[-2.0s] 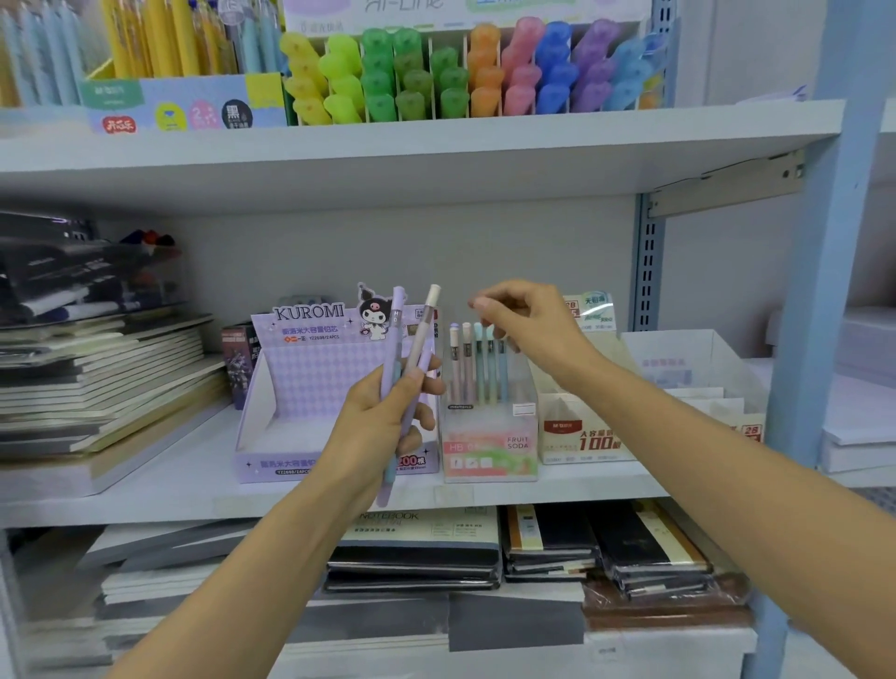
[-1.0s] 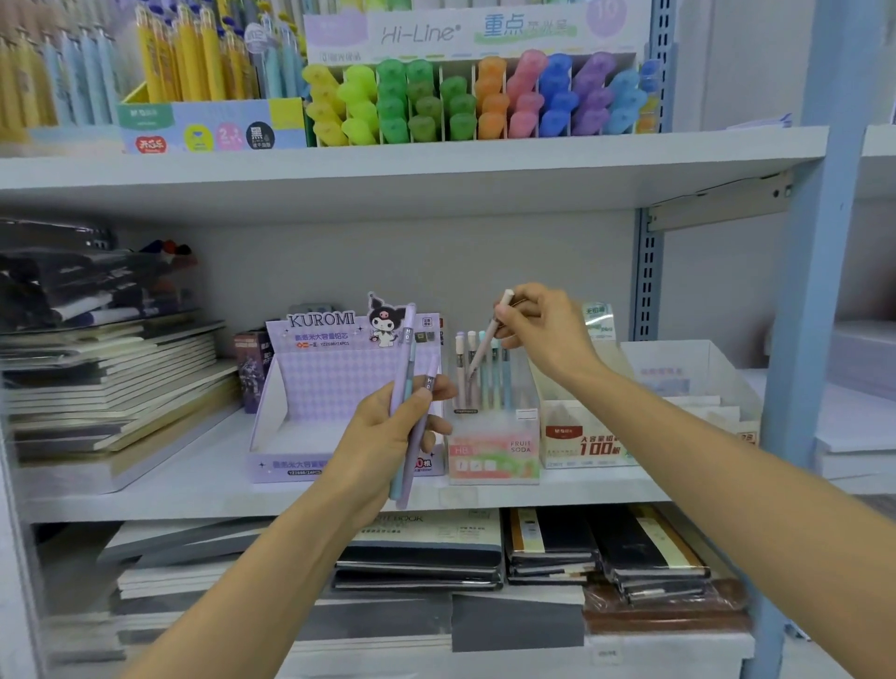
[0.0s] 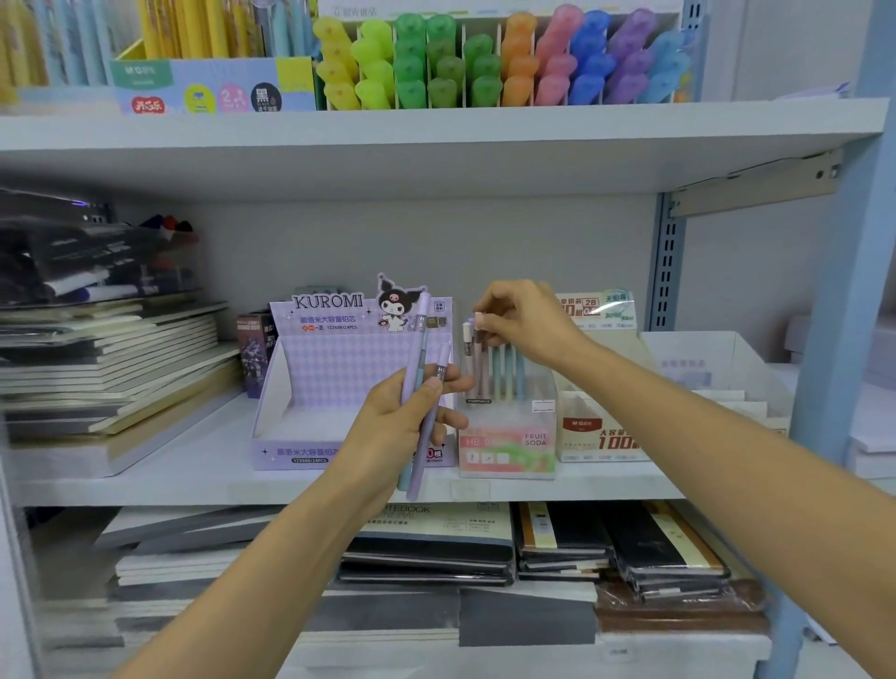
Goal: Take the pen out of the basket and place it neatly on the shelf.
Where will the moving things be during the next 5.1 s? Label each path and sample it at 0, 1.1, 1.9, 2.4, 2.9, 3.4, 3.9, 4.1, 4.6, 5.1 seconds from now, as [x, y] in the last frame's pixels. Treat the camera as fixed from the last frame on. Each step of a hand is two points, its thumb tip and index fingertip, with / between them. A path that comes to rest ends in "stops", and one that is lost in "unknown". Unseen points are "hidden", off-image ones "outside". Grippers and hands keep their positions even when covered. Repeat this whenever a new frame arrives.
lavender pen: [428, 424] [540, 290] [505, 348] [500, 361] stops
light blue pen: [413, 413] [413, 400] [435, 394] [433, 398] [455, 398] [542, 303] [526, 352] [523, 355] [512, 361] [512, 361]
lavender pen: [414, 356] [410, 339] [436, 356] [437, 354] [452, 345] [452, 336] [463, 356] [461, 365] [467, 373] [506, 335]
left hand: [433, 376]/[453, 374] [432, 356]/[458, 358] [439, 379]/[465, 374] [439, 379]/[463, 373] [455, 367]/[480, 367] [437, 355]/[465, 368] [454, 371]/[473, 365] [456, 378]/[468, 371] [464, 387]/[469, 379] [490, 378]/[493, 363]
right hand: [480, 317]/[478, 314] [576, 239]/[565, 246] [509, 306]/[510, 314] [496, 325]/[508, 318] [481, 320]/[472, 321] [583, 247]/[578, 245] [536, 309]/[534, 308] [528, 311]/[529, 308] [516, 333]/[515, 316] [514, 296]/[503, 287]

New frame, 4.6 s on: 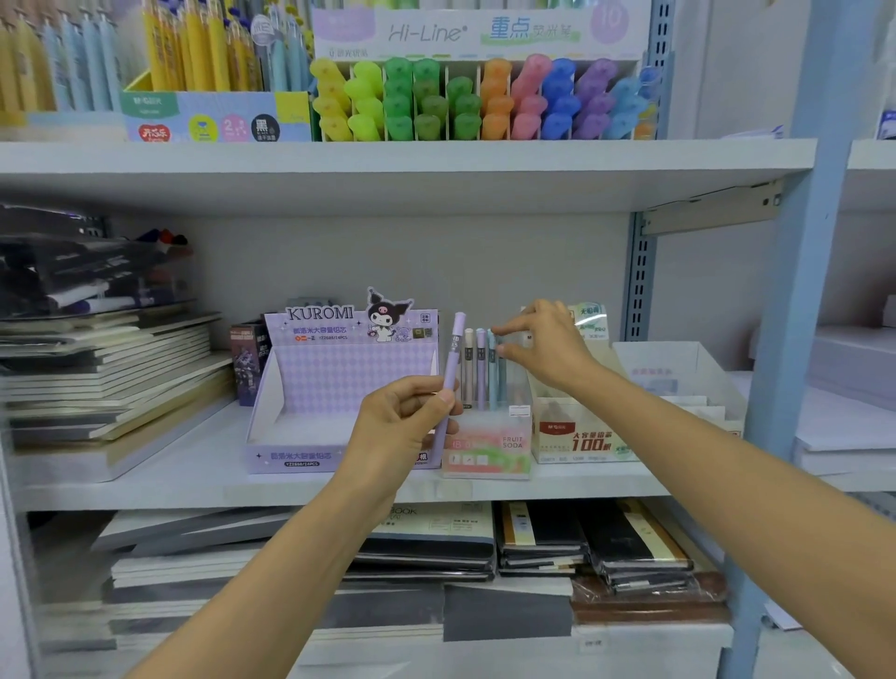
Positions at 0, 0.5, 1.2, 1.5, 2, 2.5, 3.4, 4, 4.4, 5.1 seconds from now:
lavender pen: [449, 381] [485, 346] [513, 363] [511, 365] [505, 383] stops
left hand: [446, 393]/[452, 386] [470, 385]/[473, 371] [480, 454]/[490, 391] [478, 447]/[490, 388] [466, 491]/[474, 451] outside outside outside outside outside
right hand: [497, 344]/[496, 327] [491, 311]/[482, 302] [510, 327]/[509, 334] [506, 333]/[515, 317] [524, 381]/[518, 390] outside outside outside outside outside

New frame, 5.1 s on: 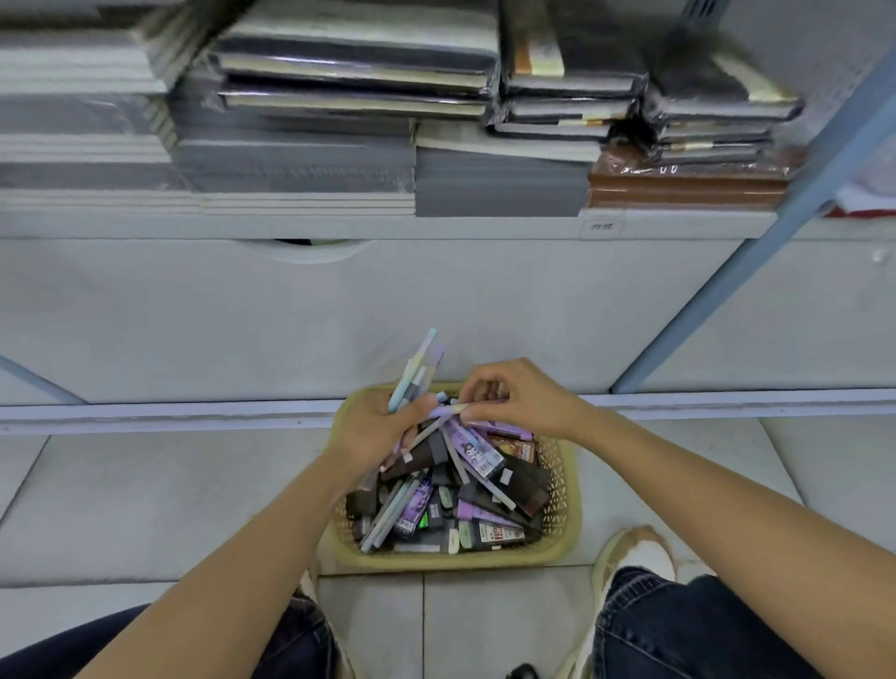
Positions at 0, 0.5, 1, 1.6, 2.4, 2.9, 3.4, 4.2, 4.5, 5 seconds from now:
purple and yellow gradient pen: [455, 410] [484, 226] hidden outside outside outside outside outside outside hidden
purple and yellow gradient pen: [424, 389] [386, 249] hidden outside outside outside hidden outside outside outside
mint and yellow gradient pen: [412, 370] [357, 214] hidden hidden hidden hidden hidden outside outside hidden
left hand: [436, 392]/[411, 431] [399, 251]/[420, 280] unknown
right hand: [460, 415]/[462, 405] [582, 163]/[556, 154] unknown

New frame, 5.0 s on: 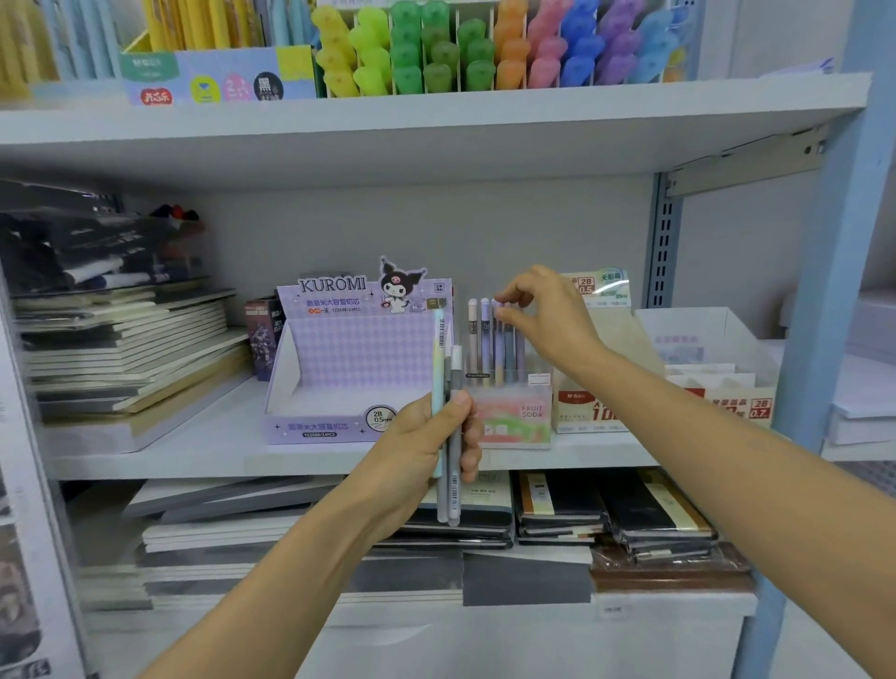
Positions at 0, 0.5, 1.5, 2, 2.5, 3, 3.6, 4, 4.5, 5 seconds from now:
mint and yellow gradient pen: [438, 367] [466, 370] [425, 363] [432, 363] [439, 363] [440, 357] [434, 354] [439, 367] [450, 363] [423, 360]
gray pen with white cap: [455, 434] [479, 450] [526, 332] [518, 337] [512, 341] [512, 341] [512, 341] [512, 341] [512, 341] hidden
gray pen with white cap: hidden hidden [442, 427] [454, 415] [459, 419] [532, 329] [538, 326] [534, 334] [526, 346] hidden
gray pen with white cap: [442, 455] [463, 466] [433, 439] [441, 434] [442, 440] [457, 439] [438, 427] [442, 434] [452, 433] [500, 335]
left hand: [470, 392]/[473, 424] [496, 396]/[507, 420] [453, 386]/[479, 385] [459, 392]/[487, 389] [468, 389]/[497, 392] [473, 373]/[494, 389] [457, 377]/[478, 388] [466, 388]/[482, 399] [474, 384]/[494, 396] [446, 372]/[470, 386]
right hand: [498, 306]/[501, 301] [468, 362]/[482, 362] [548, 285]/[538, 280] [526, 295]/[522, 275] [508, 303]/[505, 290] [567, 264]/[555, 257] [545, 289]/[537, 284] [535, 300]/[538, 282] [519, 292]/[514, 288] [541, 277]/[530, 285]

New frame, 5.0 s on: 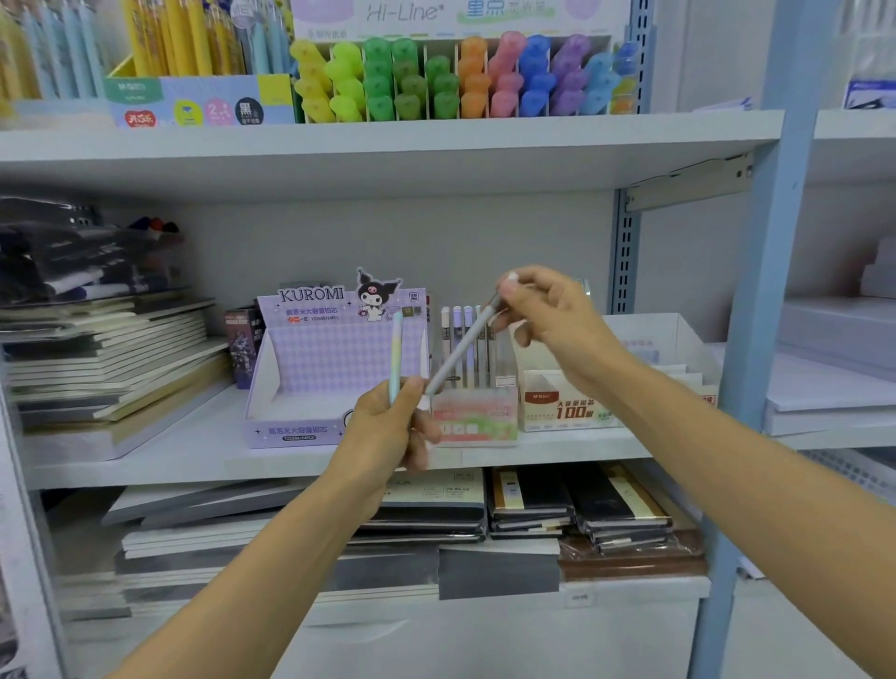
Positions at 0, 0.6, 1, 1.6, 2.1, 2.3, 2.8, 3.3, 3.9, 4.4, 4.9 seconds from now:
mint and yellow gradient pen: [396, 364] [388, 386] [385, 387] [415, 390] [432, 386] [440, 394] [489, 314] [470, 342] [463, 346] [460, 372] [460, 372]
gray pen with white cap: [468, 340] [465, 336] [455, 340] [450, 340] stops
left hand: [418, 375]/[441, 388] [380, 396]/[401, 392] [384, 398]/[401, 392] [408, 417]/[418, 402] [416, 362]/[417, 353] [435, 372]/[432, 353] [454, 409]/[456, 359] [448, 431]/[458, 367] [457, 434]/[465, 367] [464, 676]/outside outside
right hand: [504, 287]/[494, 294] [481, 295]/[479, 295] [455, 308]/[455, 300] [436, 318]/[429, 302] [449, 419]/[452, 406] [461, 371]/[458, 369] [525, 262]/[516, 259] [487, 304]/[480, 305] [464, 322]/[467, 316] [464, 604]/[477, 634] outside

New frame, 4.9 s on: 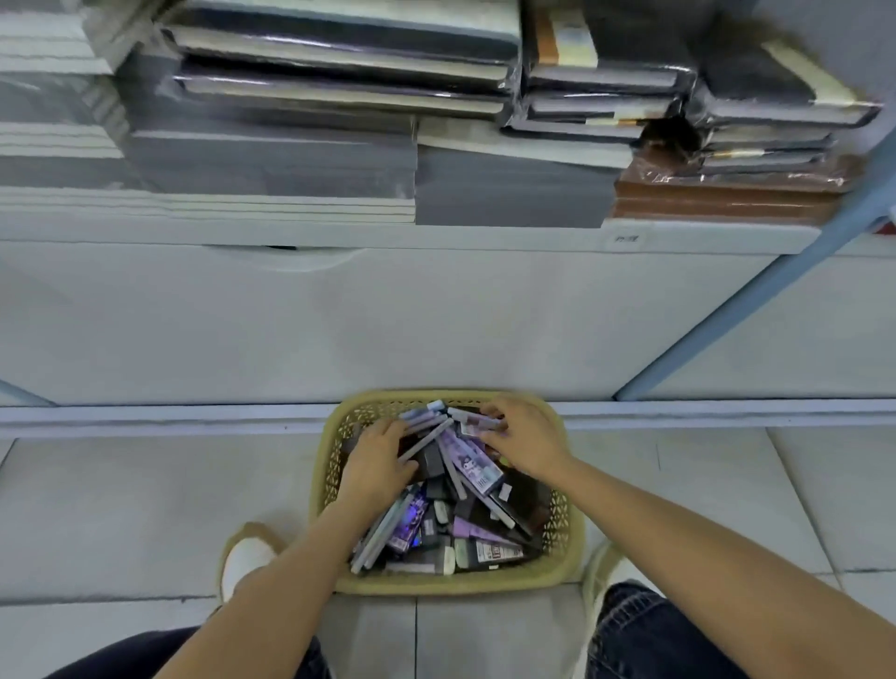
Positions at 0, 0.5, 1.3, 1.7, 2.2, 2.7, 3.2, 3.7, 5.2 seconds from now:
bunch of pastel pens: [420, 427] [424, 444] [406, 418] [402, 433] [379, 445] [388, 439] [380, 410] [363, 326] hidden
gray pen with white cap: hidden hidden hidden hidden [449, 446] [446, 423] [416, 401] [450, 306] hidden
left hand: [415, 458]/[408, 417] [426, 446]/[413, 422] [434, 408]/[419, 428] [428, 433]/[426, 456] [400, 443]/[407, 459] [419, 422]/[415, 456] [416, 393]/[411, 424] [440, 288]/[409, 342] unknown
right hand: [477, 430]/[479, 408] [475, 438]/[474, 417] [468, 410]/[475, 418] [426, 403]/[425, 406] [454, 473]/[464, 464] [441, 440]/[443, 459] [407, 424]/[397, 442] [437, 236]/[437, 188] unknown

